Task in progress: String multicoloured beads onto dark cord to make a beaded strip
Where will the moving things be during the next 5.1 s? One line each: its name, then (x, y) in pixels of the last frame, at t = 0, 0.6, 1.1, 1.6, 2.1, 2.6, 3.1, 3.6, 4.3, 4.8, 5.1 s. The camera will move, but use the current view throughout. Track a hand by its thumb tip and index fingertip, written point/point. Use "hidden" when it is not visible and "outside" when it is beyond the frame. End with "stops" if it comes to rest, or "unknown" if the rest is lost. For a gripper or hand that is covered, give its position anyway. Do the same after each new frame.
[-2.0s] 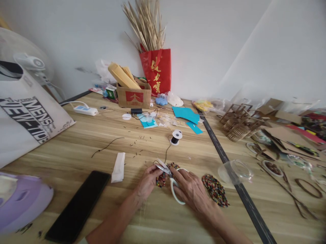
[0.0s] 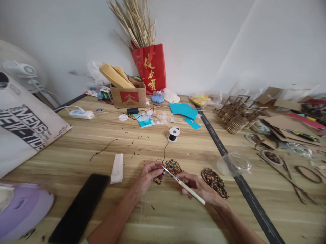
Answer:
white-handled scissors: (182, 184) (180, 182) (174, 176) (173, 173) (184, 189) (178, 204) stops
multicoloured beaded strip: (159, 176) (158, 176) (155, 171) (154, 170) (153, 167) (160, 170) (176, 175) (178, 175) (175, 177) (174, 176) (173, 174)
length of dark cord: (164, 156) (164, 157) (163, 158) (162, 160) stops
left hand: (164, 171)/(164, 165) (163, 169)/(163, 166) (159, 164)/(158, 160) (156, 163)/(156, 159) (155, 162)/(154, 159) (165, 166)/(162, 163) (179, 175)/(177, 171) (178, 174)/(177, 170) (175, 174)/(175, 172) (174, 174)/(173, 170) (174, 173)/(172, 168)
right hand: (181, 193)/(175, 182) (176, 189)/(172, 179) (170, 180)/(168, 176) (169, 174)/(167, 171) (190, 196)/(180, 186) (184, 209)/(176, 200) (177, 180)/(178, 174) (180, 172)/(179, 174) (178, 175)/(176, 177) stops

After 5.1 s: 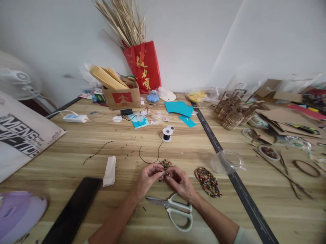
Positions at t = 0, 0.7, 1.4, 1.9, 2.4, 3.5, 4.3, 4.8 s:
multicoloured beaded strip: (164, 175) (167, 174) (175, 177) (211, 188) hidden hidden hidden hidden
left hand: (164, 174)/(163, 169) (165, 175)/(164, 172) (163, 173)/(165, 172) (163, 172)/(164, 173) (154, 163)/(155, 164) (156, 167)/(161, 163) (148, 164)/(149, 166) (148, 161)/(148, 163)
right hand: (167, 177)/(166, 176) (172, 172)/(168, 170) (181, 174)/(178, 174) (216, 187)/(217, 188) (191, 176)/(191, 177) (164, 176)/(159, 164) (173, 163)/(168, 162) (174, 163)/(170, 162)

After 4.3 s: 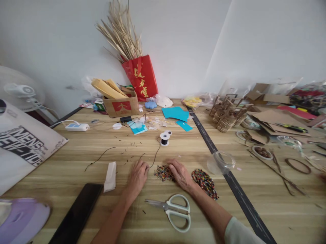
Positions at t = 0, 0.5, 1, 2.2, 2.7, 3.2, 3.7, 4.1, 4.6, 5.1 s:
length of dark cord: (150, 166) (147, 163) (149, 166) (136, 165) (134, 170) (138, 176) (138, 176) (138, 176) (138, 176) (135, 175)
left hand: (147, 168)/(148, 170) (147, 165)/(147, 167) (151, 167)/(149, 172) (134, 170)/(134, 173) (130, 176)/(131, 179) (132, 187)/(132, 188) stops
right hand: (170, 165)/(166, 165) (171, 165)/(167, 165) (167, 150)/(169, 142) (166, 143)/(159, 134) (165, 143)/(161, 135) (159, 139)/(160, 134) (163, 140)/(162, 134) (161, 136)/(164, 133) (159, 137)/(161, 133) (157, 165)/(147, 161)

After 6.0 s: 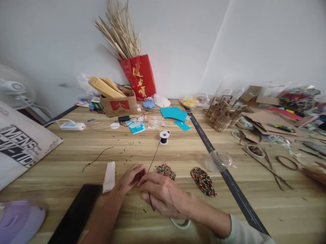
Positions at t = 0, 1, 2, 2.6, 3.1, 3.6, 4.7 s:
length of dark cord: (148, 174) (145, 171) (146, 172) (143, 173) (145, 178) (148, 182) (140, 171)
left hand: (145, 166)/(146, 175) (145, 162)/(144, 164) (144, 169)/(142, 173) (137, 177)/(138, 182) (139, 177)/(141, 182) (145, 170)/(150, 178) (135, 157)/(135, 162)

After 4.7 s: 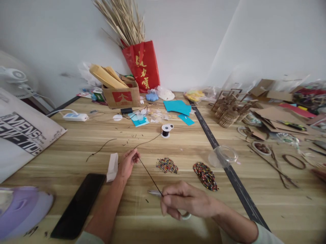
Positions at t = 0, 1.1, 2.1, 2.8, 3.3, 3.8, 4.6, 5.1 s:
white-handled scissors: (171, 198) (171, 198) (171, 198) (172, 198) (169, 217) (168, 220) stops
length of dark cord: (143, 163) (140, 173) (141, 169) (140, 169) (143, 170) (141, 174) (140, 170) (139, 168)
left hand: (138, 150)/(137, 154) (131, 149)/(129, 148) (171, 170)/(167, 174) (151, 157)/(149, 161) (161, 159)/(161, 162) (158, 157)/(157, 160) unknown
right hand: (164, 198)/(166, 218) (179, 232)/(183, 240) (174, 167)/(175, 173) (183, 203)/(171, 193) (181, 219)/(171, 213) (150, 203)/(148, 200) (143, 162)/(143, 161) (158, 146)/(160, 148)

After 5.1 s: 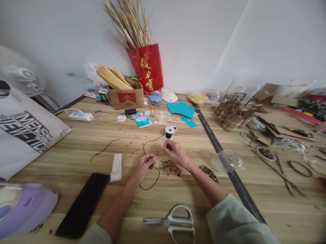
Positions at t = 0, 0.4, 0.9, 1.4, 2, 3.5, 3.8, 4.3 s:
length of dark cord: (144, 169) (144, 170) (145, 168) (147, 162) (148, 165) (147, 162) (146, 163) (144, 164)
left hand: (158, 158)/(156, 161) (169, 168)/(166, 171) (155, 162)/(151, 166) (167, 174)/(168, 175) (179, 184)/(176, 178) (173, 172)/(168, 174) (170, 169)/(166, 172) (167, 166)/(165, 169)
right hand: (163, 148)/(165, 151) (168, 162)/(168, 165) (180, 176)/(179, 179) (178, 179)/(175, 181) (179, 180)/(176, 182) (187, 167)/(185, 172) (188, 166)/(186, 172) (185, 171)/(182, 171)

